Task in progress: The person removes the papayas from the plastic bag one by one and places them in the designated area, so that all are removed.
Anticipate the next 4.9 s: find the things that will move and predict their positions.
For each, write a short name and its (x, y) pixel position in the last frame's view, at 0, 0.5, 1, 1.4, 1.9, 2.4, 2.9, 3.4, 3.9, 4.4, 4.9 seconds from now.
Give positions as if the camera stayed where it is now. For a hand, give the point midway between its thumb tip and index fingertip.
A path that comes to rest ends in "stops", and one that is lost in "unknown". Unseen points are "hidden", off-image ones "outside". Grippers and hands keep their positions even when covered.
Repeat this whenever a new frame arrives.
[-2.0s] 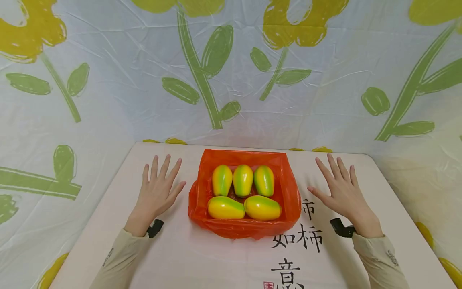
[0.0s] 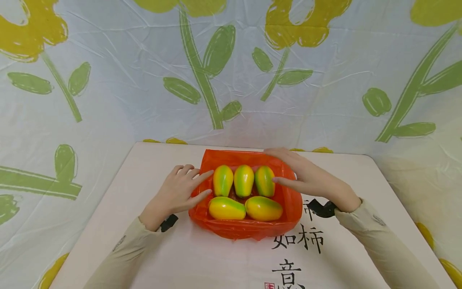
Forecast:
yellow-green papaya: (264, 209) (264, 209) (264, 209) (263, 209) (262, 210) (263, 210) (263, 209) (262, 205) (263, 197) (265, 190) (274, 187)
right hand: (269, 168) (255, 196) (260, 208) (258, 208) (259, 210) (257, 207) (257, 207) (260, 201) (263, 194) (267, 189) (278, 188)

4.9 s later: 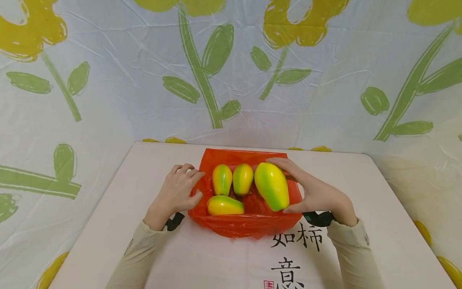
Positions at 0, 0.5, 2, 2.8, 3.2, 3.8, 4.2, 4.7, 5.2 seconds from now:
yellow-green papaya: (271, 185) (288, 178) (308, 169) (307, 175) stops
right hand: (276, 187) (296, 180) (314, 170) (313, 175) stops

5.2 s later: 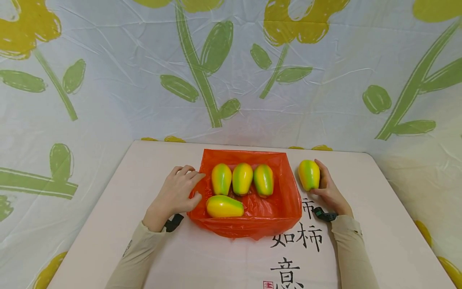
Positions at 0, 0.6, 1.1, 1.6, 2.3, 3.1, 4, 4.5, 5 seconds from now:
right hand: (315, 177) (316, 177) (324, 174) (330, 167) (319, 161) (274, 160) (227, 187) (225, 206) (224, 206)

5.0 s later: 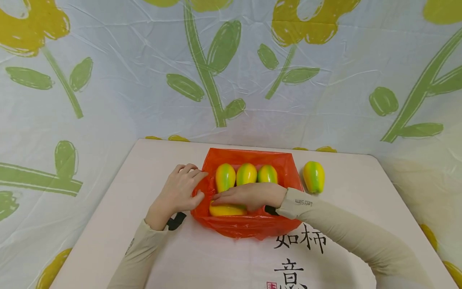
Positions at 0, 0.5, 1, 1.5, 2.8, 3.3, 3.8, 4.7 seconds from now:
yellow-green papaya: (227, 209) (227, 211) (228, 212) (227, 212) (233, 188) (249, 186) (270, 184) (325, 168)
right hand: (229, 206) (227, 211) (227, 213) (228, 212) (234, 190) (252, 188) (275, 186) (335, 174)

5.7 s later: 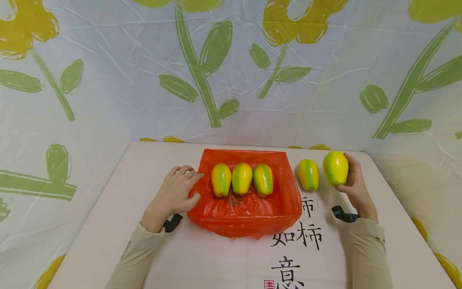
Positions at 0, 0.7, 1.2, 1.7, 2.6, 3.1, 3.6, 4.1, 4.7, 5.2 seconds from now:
yellow-green papaya: (336, 168) (330, 175) stops
right hand: (342, 172) (337, 177) (337, 179) (335, 178) (336, 177) (340, 170) (337, 158) (312, 148) (274, 154) (257, 169)

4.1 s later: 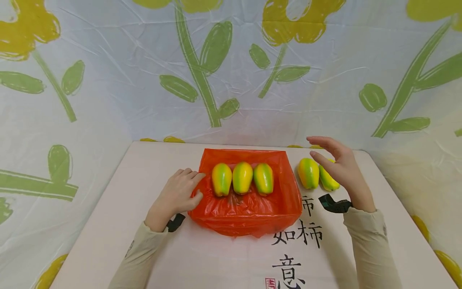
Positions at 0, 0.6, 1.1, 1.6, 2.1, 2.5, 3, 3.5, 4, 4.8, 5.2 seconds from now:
yellow-green papaya: (263, 178) (263, 178) (263, 178) (263, 180) (262, 179) (262, 179) (262, 180) (264, 180) (267, 179) (278, 177) (286, 175)
right hand: (312, 146) (274, 153) (257, 168) (258, 177) (260, 179) (260, 178) (261, 180) (263, 180) (270, 179) (284, 179) (294, 176)

